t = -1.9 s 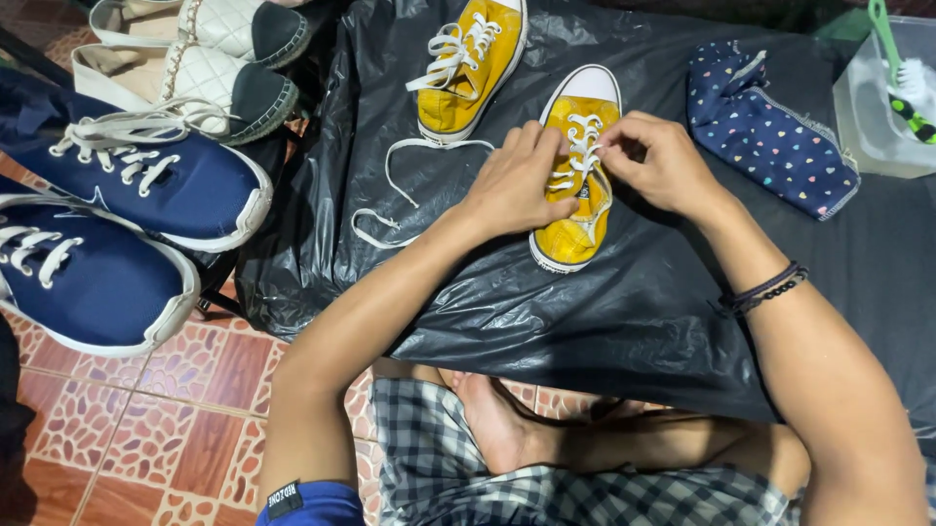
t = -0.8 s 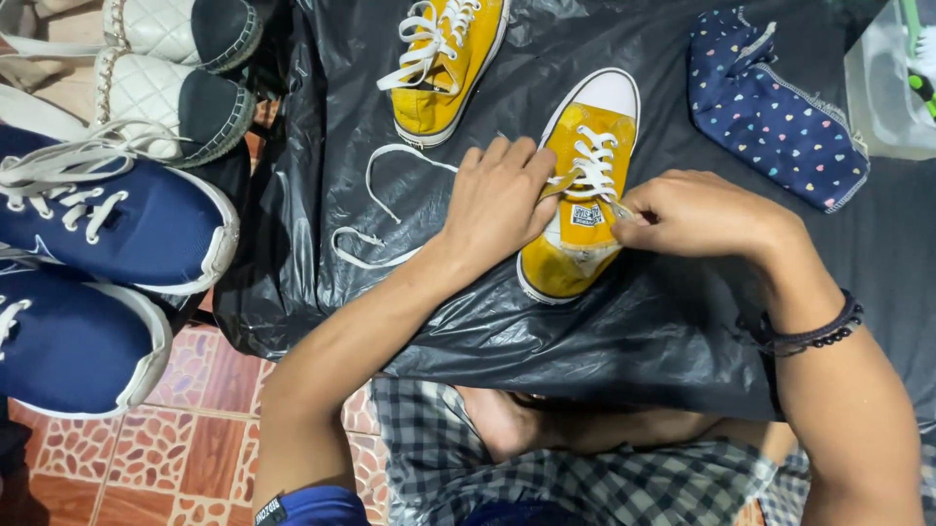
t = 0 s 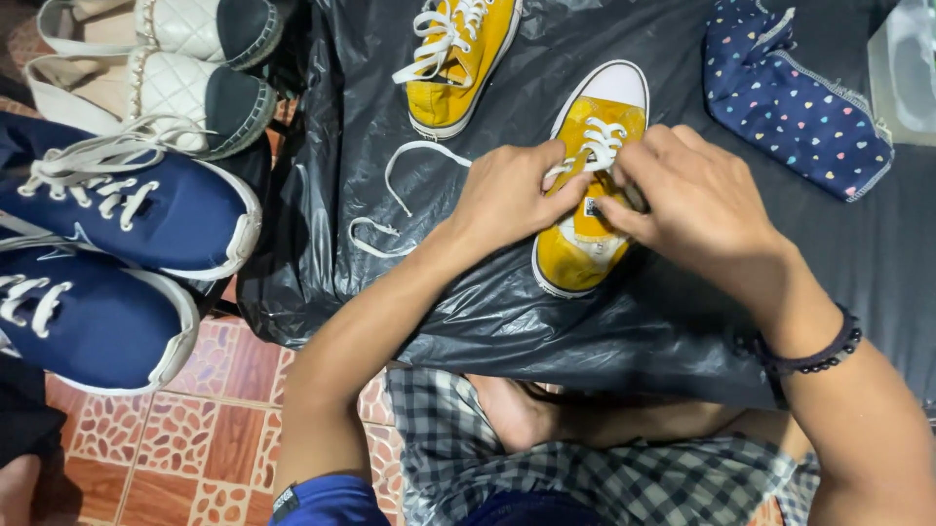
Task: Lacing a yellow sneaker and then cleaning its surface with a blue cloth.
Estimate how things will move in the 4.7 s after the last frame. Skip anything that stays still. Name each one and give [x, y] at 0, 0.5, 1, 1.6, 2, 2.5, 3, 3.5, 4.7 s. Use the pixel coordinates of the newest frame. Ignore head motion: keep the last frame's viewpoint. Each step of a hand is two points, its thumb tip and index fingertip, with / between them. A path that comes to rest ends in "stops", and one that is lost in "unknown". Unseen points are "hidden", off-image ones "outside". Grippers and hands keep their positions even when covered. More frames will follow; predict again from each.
white shoelace: [597, 150] [571, 175] [556, 176] [597, 169] [580, 169] [562, 163] [564, 172] [607, 165] [611, 162]
left hand: [575, 184]/[547, 184] [497, 138]/[453, 172] [257, 142]/[244, 182] [548, 214]/[537, 192] [486, 192]/[488, 188] [393, 167]/[421, 150] [439, 185]/[435, 178] [606, 200]/[595, 201] [618, 219]/[616, 208]
right hand: [612, 200]/[631, 181] [629, 197]/[634, 168] [634, 229]/[668, 210] [654, 233]/[659, 219] [657, 237]/[662, 225] [646, 233]/[660, 222] [645, 230]/[662, 222] [648, 220]/[660, 227] [650, 227]/[668, 229]

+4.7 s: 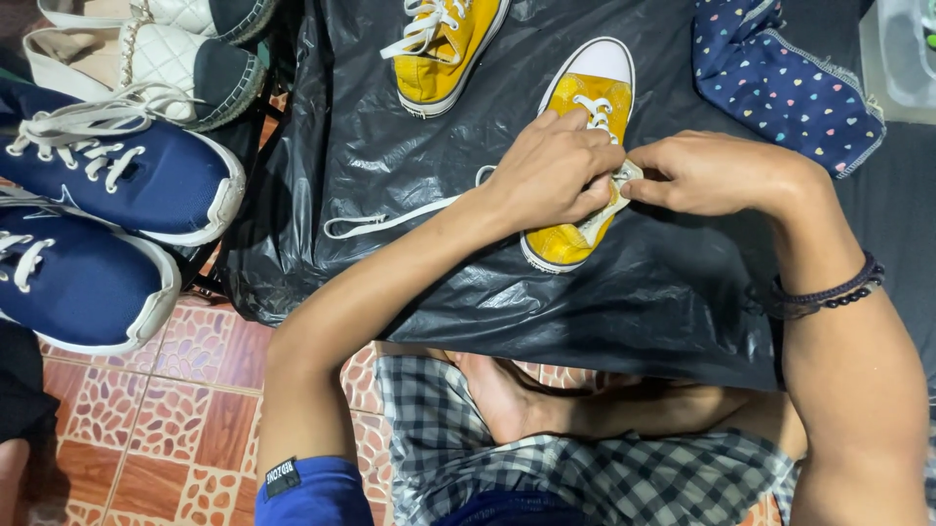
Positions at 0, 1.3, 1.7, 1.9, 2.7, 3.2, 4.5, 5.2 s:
yellow sneaker: [582, 153] [589, 155] [582, 158] [589, 157] [581, 160] [571, 148] [592, 172] [602, 162]
white shoelace: [600, 126] [610, 144] [607, 143] [604, 143] [583, 136] [573, 124] [604, 136] [610, 124]
left hand: [605, 179]/[604, 169] [556, 187]/[579, 115] [548, 176]/[535, 164] [581, 170]/[559, 125] [550, 153]/[526, 166] [542, 155]/[520, 166] [556, 170]/[561, 170] [582, 198]/[558, 137]
right hand: [638, 191]/[657, 195] [847, 166]/[842, 162] unknown

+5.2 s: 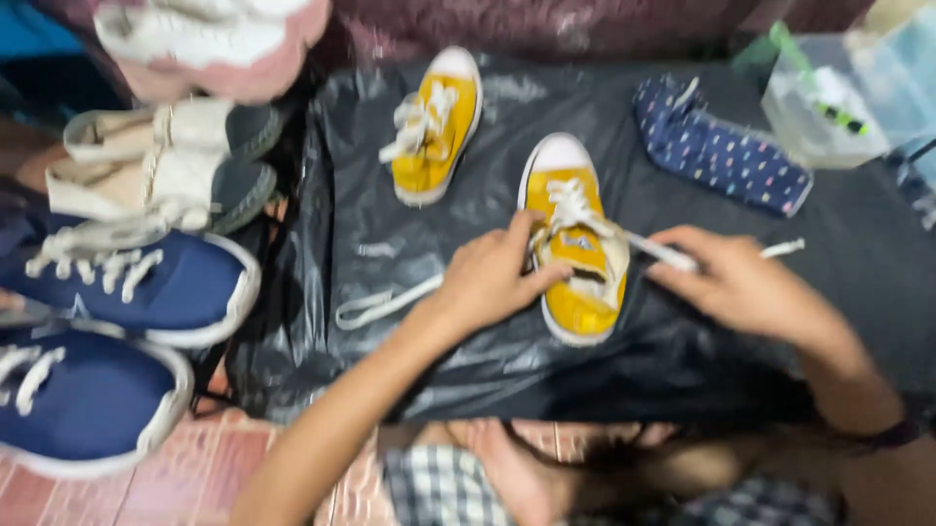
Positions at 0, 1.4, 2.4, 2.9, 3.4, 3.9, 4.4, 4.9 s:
white shoelace: [573, 213] [581, 179] [574, 221] [581, 219] [580, 217] [583, 213] [587, 213] [588, 222]
left hand: [563, 269]/[535, 225] [566, 172]/[571, 175] [577, 249]/[559, 227] [576, 224]/[580, 207] [572, 213]/[584, 201] [582, 222]/[578, 221] [577, 219]/[574, 218] [553, 228]/[533, 230]
right hand: [668, 276]/[657, 252] [624, 146]/[619, 163] [599, 236]/[595, 224] [598, 222]/[584, 211] [587, 235]/[581, 217] [591, 239]/[591, 183] [638, 215]/[635, 229] [778, 202]/[809, 231]

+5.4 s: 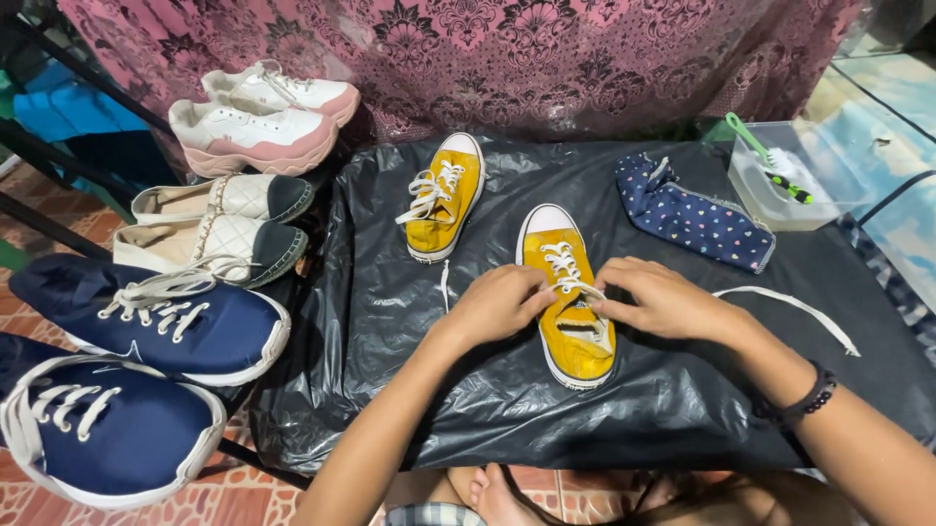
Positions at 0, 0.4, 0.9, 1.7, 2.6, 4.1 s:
white shoelace: [570, 279] [561, 281] [572, 248] [560, 258] [568, 251] [547, 279]
left hand: [549, 292]/[536, 298] [525, 276]/[520, 296] [566, 213]/[575, 243] [560, 232]/[576, 227] [565, 235]/[569, 228] [475, 282]/[468, 287]
right hand: [599, 306]/[604, 301] [620, 285]/[633, 305] [578, 211]/[570, 214] [565, 244]/[563, 255] [594, 223]/[603, 241] [607, 279]/[609, 306]

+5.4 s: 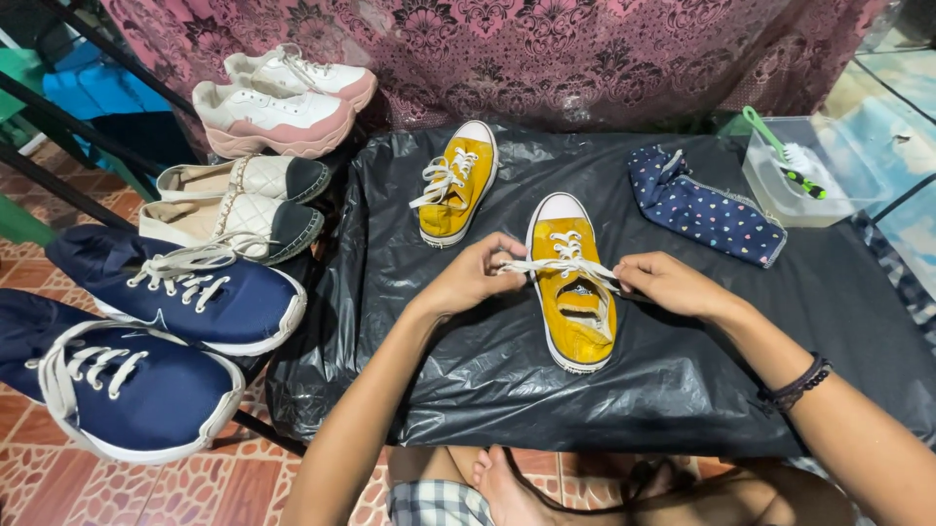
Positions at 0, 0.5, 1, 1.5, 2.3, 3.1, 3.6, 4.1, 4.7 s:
yellow sneaker: [572, 283] [572, 283] [572, 283] [572, 283] [572, 283] [572, 274] [559, 229] [536, 230] [542, 221]
white shoelace: [566, 263] [566, 267] [569, 265] [572, 257] [527, 249] stops
blue patterned cloth: [702, 210] [702, 210] [702, 210] [702, 210] [702, 210] [712, 216] [601, 260] [597, 291] [559, 308]
left hand: [523, 284]/[525, 252] [497, 276]/[499, 271] [512, 287]/[513, 251] [551, 248]/[556, 239] [585, 325]/[564, 291] [618, 308]/[581, 317] [583, 269]/[578, 288] [518, 221]/[528, 263] [543, 235]/[542, 268]
right hand: [617, 272]/[630, 293] [622, 276]/[631, 295] [629, 312]/[632, 301] [609, 229]/[599, 222] [653, 225]/[648, 218] [664, 210]/[688, 171] [636, 277]/[638, 239] [589, 322]/[598, 285] [553, 331]/[536, 291]

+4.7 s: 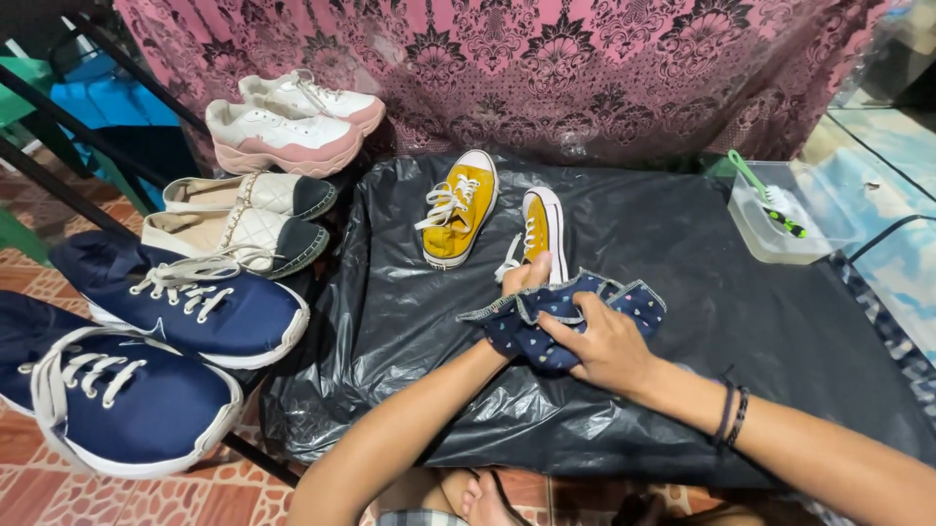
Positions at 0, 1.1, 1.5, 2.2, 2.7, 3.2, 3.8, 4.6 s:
yellow sneaker: [543, 245] [545, 277] [551, 279] [559, 282] [563, 283] [571, 289] [561, 276] [536, 269]
blue patterned cloth: [567, 317] [583, 282] [609, 301] [623, 318] [644, 272] [664, 272] [654, 312] [638, 301]
left hand: [543, 259]/[542, 290] [537, 284]/[540, 296] [534, 288]/[531, 304] [544, 279]/[548, 308] [555, 306]/[533, 331] [547, 312]/[538, 324] [539, 287]/[541, 299] [520, 266]/[527, 273]
right hand: [552, 352]/[536, 311] [579, 292]/[555, 265] [557, 314]/[557, 298] [564, 312]/[554, 287] [594, 264]/[592, 248] [629, 227]/[618, 211] [566, 306]/[551, 285] [565, 305]/[543, 280]

